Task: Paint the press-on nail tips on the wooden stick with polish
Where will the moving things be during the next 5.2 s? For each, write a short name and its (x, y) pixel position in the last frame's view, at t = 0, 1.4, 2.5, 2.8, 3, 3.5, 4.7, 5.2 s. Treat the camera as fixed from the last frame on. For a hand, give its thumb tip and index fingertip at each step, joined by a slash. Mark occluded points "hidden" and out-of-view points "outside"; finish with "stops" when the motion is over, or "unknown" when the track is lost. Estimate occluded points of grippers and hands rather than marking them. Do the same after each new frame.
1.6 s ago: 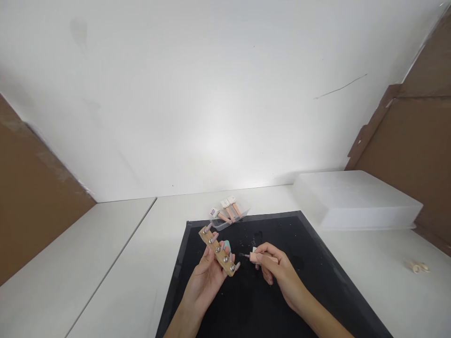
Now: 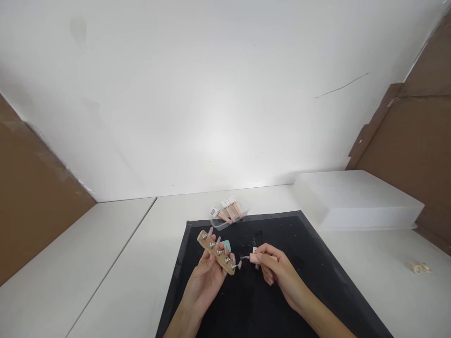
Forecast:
wooden stand with press-on nail tips: (216, 253) (216, 253) (217, 254) (217, 254) (216, 253) (218, 256) (222, 265) (222, 264)
nail polish brush with pink cap: (257, 258) (258, 256) (257, 268) (258, 258) (259, 260) (257, 262) (260, 271) (263, 269)
right hand: (255, 252)/(259, 261) (256, 248)/(260, 260) (253, 261)/(255, 268) (257, 252)/(259, 260) (257, 253)/(259, 260) (255, 255)/(256, 263) (260, 263)/(260, 272) (266, 264)/(263, 269)

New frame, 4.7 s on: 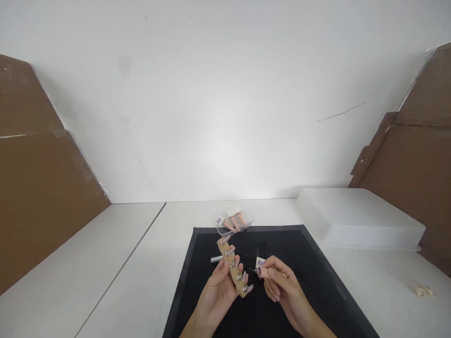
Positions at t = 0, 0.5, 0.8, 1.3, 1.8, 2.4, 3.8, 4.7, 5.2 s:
right hand: (267, 266)/(266, 275) (272, 267)/(269, 272) (269, 268)/(270, 277) (269, 258)/(270, 269) (266, 260)/(268, 271) (266, 261)/(267, 268) (265, 258)/(268, 269) stops

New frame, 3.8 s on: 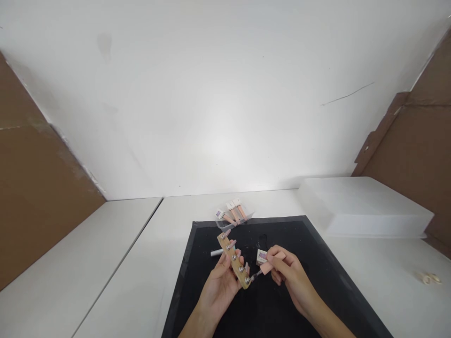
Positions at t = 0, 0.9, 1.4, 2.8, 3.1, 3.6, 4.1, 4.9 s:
wooden stand with press-on nail tips: (233, 261) (233, 260) (233, 260) (234, 260) (234, 260) (233, 257) (231, 254) (244, 272)
left hand: (230, 254)/(231, 239) (229, 253)/(230, 240) (229, 254)/(229, 240) (232, 256)/(232, 239) (231, 256)/(231, 239) (228, 251)/(229, 237) (224, 249)/(225, 234) (242, 261)/(248, 251)
right hand: (266, 253)/(270, 264) (269, 253)/(269, 264) (269, 251)/(272, 264) (264, 250)/(265, 264) (268, 246)/(272, 264) (268, 255)/(262, 261) (274, 250)/(267, 254) (278, 257)/(268, 258)

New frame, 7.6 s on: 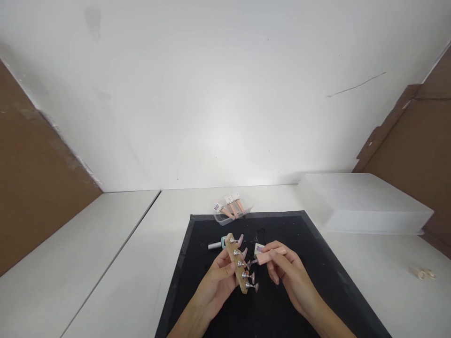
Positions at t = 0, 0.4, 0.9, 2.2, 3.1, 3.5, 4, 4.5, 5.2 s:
left hand: (237, 263)/(236, 240) (237, 266)/(238, 249) (237, 266)/(239, 250) (238, 266)/(239, 249) (242, 270)/(244, 254) stops
right hand: (270, 248)/(263, 253) (271, 243)/(266, 247) (271, 243)/(266, 247) (270, 243)/(265, 247) (275, 242)/(268, 245) (277, 244)/(269, 247) (276, 245)/(268, 250) stops

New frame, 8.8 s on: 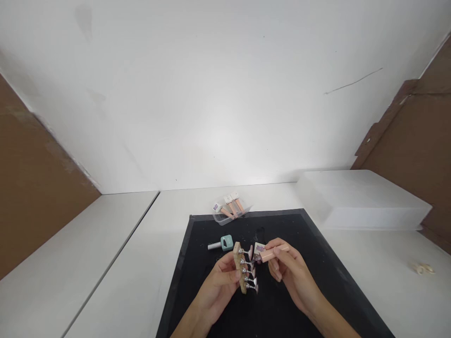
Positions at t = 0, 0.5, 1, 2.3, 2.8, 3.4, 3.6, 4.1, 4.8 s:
nail polish brush with pink cap: (270, 254) (274, 250) (274, 249) (274, 250) (274, 249) (275, 248) stops
right hand: (273, 246)/(267, 251) (277, 240)/(271, 244) (277, 241)/(271, 244) (277, 241)/(271, 245) (276, 242)/(270, 245) (279, 239)/(272, 242) (279, 239)/(273, 242) (279, 238)/(273, 242) (283, 238)/(276, 241)

